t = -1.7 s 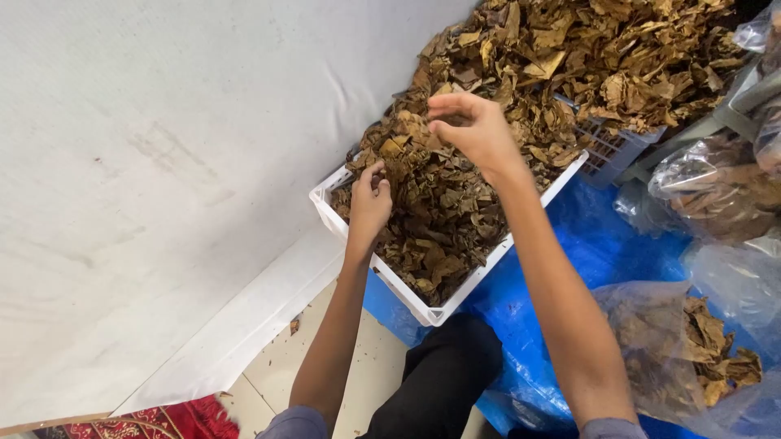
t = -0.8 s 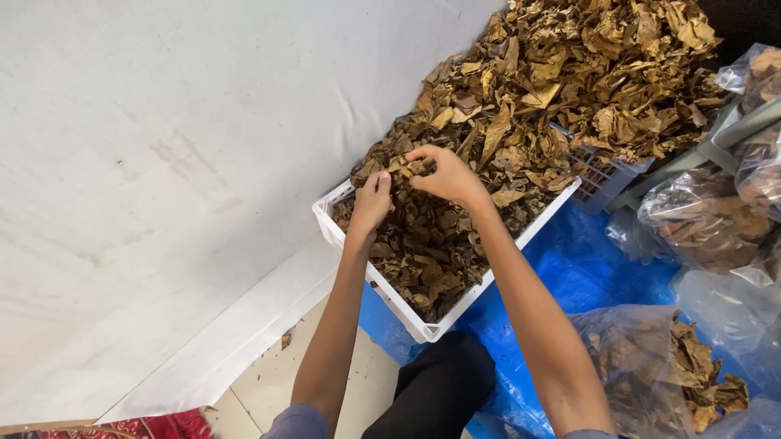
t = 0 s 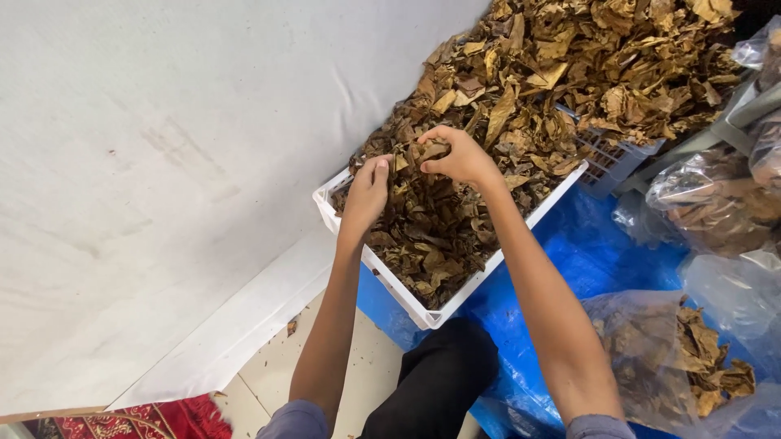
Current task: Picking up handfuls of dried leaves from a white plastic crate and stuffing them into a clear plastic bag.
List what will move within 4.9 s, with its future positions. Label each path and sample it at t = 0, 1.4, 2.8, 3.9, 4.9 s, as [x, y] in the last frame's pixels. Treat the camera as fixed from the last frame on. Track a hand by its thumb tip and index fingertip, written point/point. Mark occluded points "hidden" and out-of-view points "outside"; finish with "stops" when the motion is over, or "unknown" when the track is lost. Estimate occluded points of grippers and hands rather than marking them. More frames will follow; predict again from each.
handful of dried leaves: [421, 156] [457, 168] outside [756, 361] [655, 353]
left hand: [381, 161]/[390, 155] [433, 169]/[431, 155] outside [768, 346]/[770, 320] [640, 330]/[639, 325]
right hand: [418, 168]/[421, 145] [459, 171]/[460, 155] outside [755, 392]/[770, 374] [657, 387]/[708, 319]

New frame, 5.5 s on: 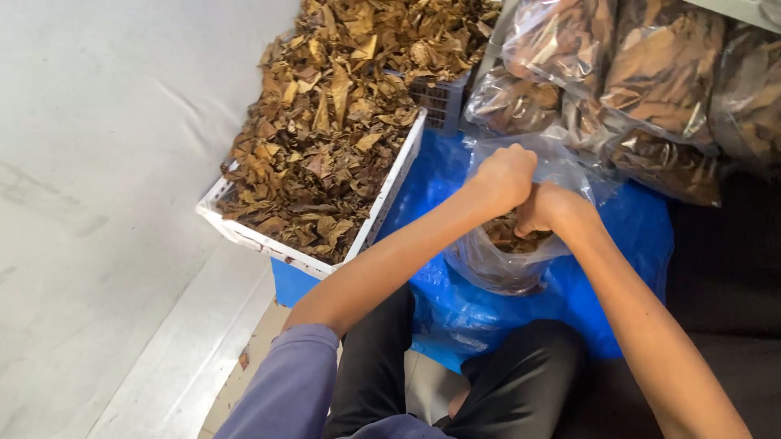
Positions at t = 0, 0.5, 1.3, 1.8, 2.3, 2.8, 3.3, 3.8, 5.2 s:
handful of dried leaves: hidden hidden hidden hidden [310, 166] [305, 158] [297, 149] [286, 150] [526, 169]
left hand: [516, 177]/[519, 178] [516, 161]/[526, 152] [270, 183]/[272, 169] [284, 172]/[280, 160] [291, 156]/[291, 149] [290, 145]/[301, 144] [288, 149]/[287, 146] [265, 131]/[274, 115] [519, 139]/[510, 140]
right hand: [521, 241]/[532, 214] [527, 208]/[537, 195] [329, 184]/[304, 151] [303, 167]/[304, 160] [315, 155]/[325, 150] [302, 157]/[305, 140] [289, 150]/[286, 131] [276, 153]/[269, 131] [518, 176]/[523, 152]

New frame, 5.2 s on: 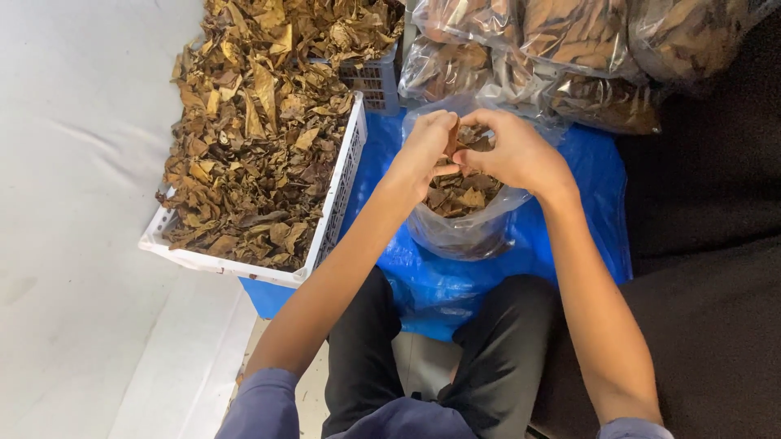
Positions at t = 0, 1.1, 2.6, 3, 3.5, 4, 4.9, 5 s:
open clear plastic bag: [467, 195] [469, 192] [474, 152] [453, 183] [468, 168] [460, 175] [450, 175] [451, 174]
handful of dried leaves: [467, 143] [453, 169] hidden hidden hidden hidden hidden hidden
left hand: [454, 113]/[447, 114] [425, 167]/[434, 156] [428, 101]/[431, 86] [427, 125]/[427, 112] [422, 140]/[428, 136] [427, 130]/[441, 127] [398, 130]/[411, 124] [398, 130]/[413, 125]
right hand: [459, 154]/[460, 127] [481, 190]/[459, 169] [504, 158]/[505, 90] [448, 188]/[429, 153] [461, 181]/[453, 143] [448, 188]/[441, 181] [466, 181]/[436, 162] [463, 181]/[438, 159]

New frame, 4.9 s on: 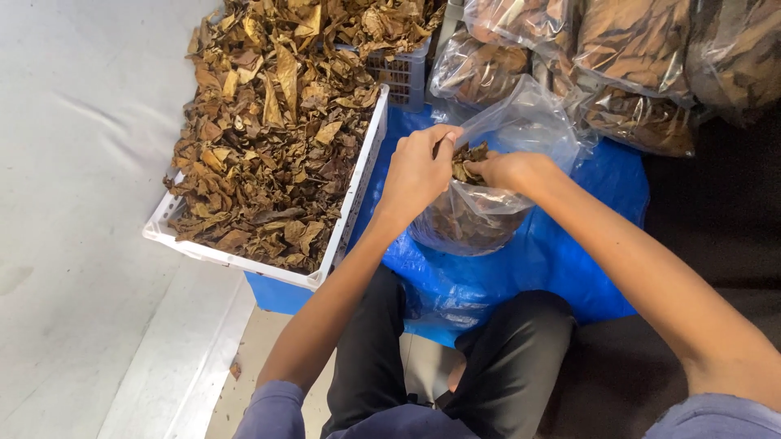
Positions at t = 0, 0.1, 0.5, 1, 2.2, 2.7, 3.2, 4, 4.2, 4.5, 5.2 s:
left hand: [444, 136]/[456, 130] [444, 137]/[458, 131] [447, 140]/[458, 133] [448, 156]/[455, 140] [451, 161]/[454, 148] [350, 156]/[360, 138] [211, 199]/[200, 183] [233, 194]/[233, 183] [229, 193]/[230, 181] [218, 190]/[223, 176] [224, 184]/[234, 171]
right hand: [495, 190]/[465, 167] [493, 190]/[467, 164] [503, 198]/[473, 166] [490, 197]/[481, 165] [501, 180]/[491, 172] [492, 133]/[486, 108] [265, 173]/[284, 142] [251, 190]/[244, 166] [254, 183]/[247, 171] [258, 154]/[254, 131] [302, 199]/[269, 133]

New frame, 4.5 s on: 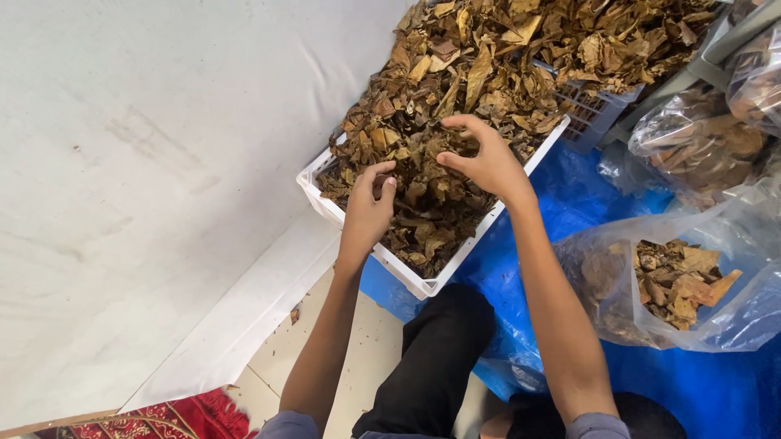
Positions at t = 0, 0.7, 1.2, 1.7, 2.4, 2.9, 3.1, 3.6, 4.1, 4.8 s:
handful of dried leaves: hidden [442, 175] [444, 162] [463, 140] [767, 223] [742, 254] [723, 253] [662, 277] hidden hidden
left hand: [391, 178]/[395, 162] [399, 174]/[409, 162] [393, 173]/[392, 155] [411, 120]/[424, 109] [752, 164]/[760, 157] [750, 238]/[730, 210] [724, 237]/[714, 211] [765, 260]/outside [466, 218]/[477, 210] [451, 198]/[454, 179]
right hand: [438, 154]/[441, 128] [453, 210]/[448, 133] [445, 172]/[443, 152] [460, 154]/[460, 143] [748, 251]/[749, 225] [748, 271]/[742, 252] [724, 268]/[721, 240] [649, 288]/[653, 248] [657, 284]/[648, 241] [484, 181]/[505, 152]

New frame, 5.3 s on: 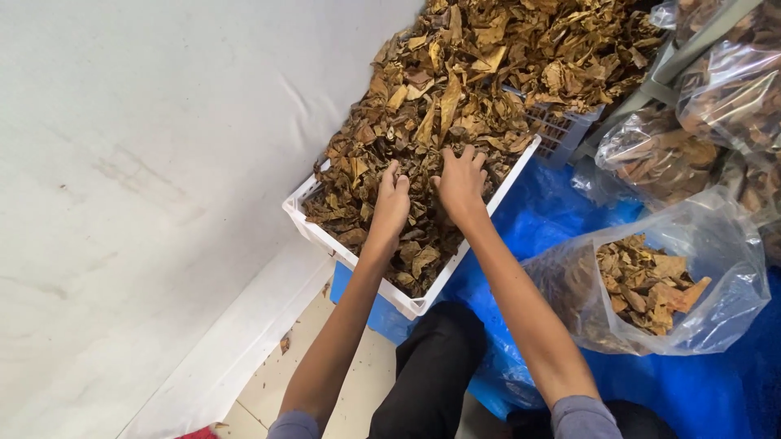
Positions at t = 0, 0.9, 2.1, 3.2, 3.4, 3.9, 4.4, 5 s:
handful of dried leaves: hidden [407, 178] [410, 167] [603, 152] [734, 195] [723, 234] [670, 251] hidden
left hand: [402, 173]/[395, 160] [385, 172]/[387, 160] [382, 174]/[390, 165] [556, 139]/[572, 120] [688, 172]/[724, 173] [753, 222]/[696, 200] [756, 219]/[702, 206] [736, 250]/[701, 227]
right hand: [435, 177]/[447, 150] [435, 191]/[401, 165] [415, 173]/[406, 159] [591, 165]/[597, 144] [714, 205]/[720, 179] [728, 238]/[728, 215] [680, 238]/[687, 217] [628, 259]/[641, 224]

